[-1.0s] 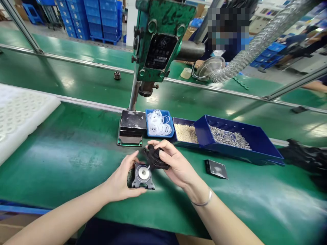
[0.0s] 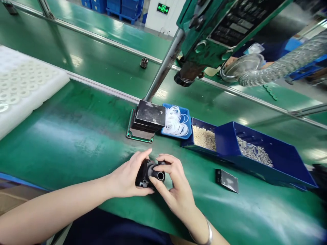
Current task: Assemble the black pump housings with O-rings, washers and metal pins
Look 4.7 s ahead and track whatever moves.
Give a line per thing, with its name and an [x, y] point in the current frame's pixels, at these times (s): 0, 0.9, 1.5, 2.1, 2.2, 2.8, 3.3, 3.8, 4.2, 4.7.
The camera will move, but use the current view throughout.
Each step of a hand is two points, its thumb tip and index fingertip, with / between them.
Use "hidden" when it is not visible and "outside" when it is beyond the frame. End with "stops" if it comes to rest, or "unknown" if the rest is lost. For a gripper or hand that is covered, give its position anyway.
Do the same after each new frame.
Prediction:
black pump body with rotor: [144, 178] [143, 179] [142, 179] [157, 152] [154, 123] [157, 107] [158, 108] [174, 177] [203, 184] [203, 184]
black pump cover with shaft: [155, 173] [154, 173] [155, 173] [161, 136] [161, 105] [162, 94] [162, 94] [178, 165] [209, 175] [209, 175]
metal press lever with red knob: outside outside outside outside outside [309, 77] hidden hidden hidden hidden
small metal screw: hidden hidden hidden hidden hidden hidden hidden hidden [240, 128] [315, 150]
left hand: [151, 191]/[152, 150] [150, 192]/[150, 151] [150, 194]/[152, 158] [154, 163]/[159, 129] [157, 136]/[159, 102] [157, 116]/[156, 89] [159, 116]/[156, 87] [171, 182]/[177, 161] [228, 174]/[245, 152] [253, 138]/[251, 128]

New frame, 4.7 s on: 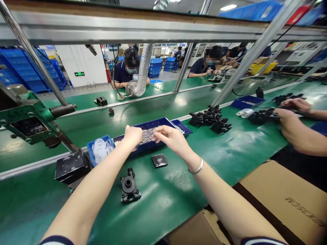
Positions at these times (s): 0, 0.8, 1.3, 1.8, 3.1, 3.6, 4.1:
small metal screw: [154, 133] [137, 192] stops
small metal screw: hidden [144, 135] [122, 180] stops
small metal screw: hidden hidden hidden [148, 136] [136, 175] stops
small metal screw: hidden hidden hidden hidden [139, 143] [126, 199] [126, 198]
left hand: [146, 137]/[144, 132] [142, 135]/[145, 135] [120, 179]/[119, 180] [127, 162]/[128, 161] [138, 142]/[137, 143] [123, 199]/[124, 199] [123, 197]/[124, 197]
right hand: [154, 134]/[153, 134] [142, 197]/[135, 191] [149, 136]/[151, 137] [151, 137]/[151, 140] [140, 174]/[141, 179] [138, 176]/[141, 178] [131, 174]/[143, 177]

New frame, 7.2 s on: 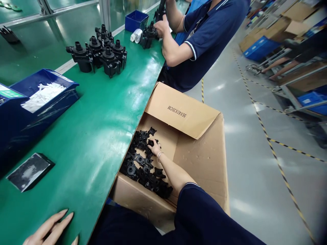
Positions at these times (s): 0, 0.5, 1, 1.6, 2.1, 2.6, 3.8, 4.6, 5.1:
handful of black pump covers: [151, 142] [157, 135] [167, 122] [76, 138] [69, 140] stops

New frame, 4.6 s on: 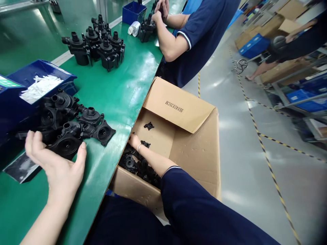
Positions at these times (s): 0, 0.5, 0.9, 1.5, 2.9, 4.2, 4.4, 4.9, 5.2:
handful of black pump covers: hidden [153, 122] [84, 125] hidden hidden hidden hidden hidden hidden
black pump cover: hidden hidden hidden [54, 177] [54, 177] [54, 177] [59, 172] outside outside
white shaft pin: hidden hidden hidden hidden outside [36, 229] [56, 186] outside outside
small cream washer: hidden hidden hidden hidden outside outside [35, 199] outside outside
left hand: [87, 147]/[42, 129] [81, 148]/[34, 134] [62, 173]/[19, 164] outside outside [26, 243]/outside [60, 195]/[40, 175] outside outside
right hand: [125, 138]/[125, 135] [154, 119]/[148, 119] [76, 133]/[73, 115] [25, 87]/[32, 85] unknown

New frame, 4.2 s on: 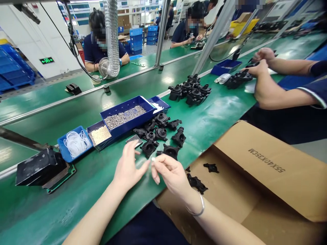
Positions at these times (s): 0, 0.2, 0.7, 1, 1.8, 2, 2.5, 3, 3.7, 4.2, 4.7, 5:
black pump cover: [149, 148] [152, 147] [124, 176] [121, 173] [120, 173] [121, 172] [123, 165] [118, 171] [125, 155] [101, 158] stops
white shaft pin: [154, 161] [161, 150] [133, 174] [126, 177] [124, 175] [124, 176] [125, 171] [129, 171] [114, 166] [106, 163] [101, 159] [101, 159]
small cream washer: [153, 159] [160, 148] [132, 173] [124, 176] [123, 174] [123, 175] [123, 173] [124, 171] hidden hidden hidden hidden
left hand: [149, 163]/[142, 144] [155, 157]/[150, 143] [127, 187]/[118, 164] [123, 180]/[114, 159] [122, 181]/[117, 163] [120, 180]/[121, 163] [121, 176]/[124, 159] [123, 177]/[118, 158] [128, 161]/[133, 149] [103, 157]/[101, 153] [104, 135]/[103, 138] [104, 137]/[104, 138]
right hand: [155, 163]/[153, 168] [162, 154]/[160, 158] [135, 177]/[136, 183] [128, 181]/[128, 187] [130, 179]/[128, 184] [129, 179]/[128, 185] [128, 172]/[130, 180] [130, 159]/[127, 160] [144, 161]/[140, 149] [155, 104]/[154, 105] [144, 109]/[146, 107] [148, 97]/[150, 101]

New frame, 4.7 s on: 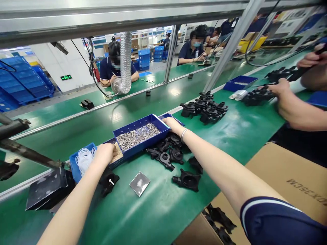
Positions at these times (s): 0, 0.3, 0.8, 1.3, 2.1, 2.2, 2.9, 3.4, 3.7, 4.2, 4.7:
black pump cover: [188, 180] [188, 180] [188, 180] [188, 180] [188, 180] [188, 180] [194, 180] [149, 188] [141, 193] [140, 195] [138, 197]
white shaft pin: hidden [162, 116] [171, 143] [145, 205] [147, 206] [147, 205] [225, 185] [171, 204] [152, 205] [148, 203] [145, 206]
small cream washer: hidden hidden hidden [136, 201] [141, 200] [141, 200] [226, 182] [170, 201] [150, 203] [146, 201] hidden
left hand: [115, 153]/[115, 156] [116, 154]/[115, 156] [124, 177]/[121, 177] [136, 200]/[135, 203] [137, 199]/[139, 205] [138, 201]/[140, 205] [201, 200]/[201, 176] [163, 200]/[152, 178] [152, 206]/[141, 180] [151, 210]/[140, 182] [142, 212]/[143, 190]
right hand: [157, 125]/[158, 123] [162, 114]/[163, 117] [176, 148]/[175, 150] [150, 210]/[152, 214] [156, 215]/[154, 222] [156, 216]/[155, 224] [224, 197]/[221, 196] [178, 211]/[172, 211] [157, 211]/[154, 217] [153, 207]/[151, 215] [149, 209]/[154, 227]

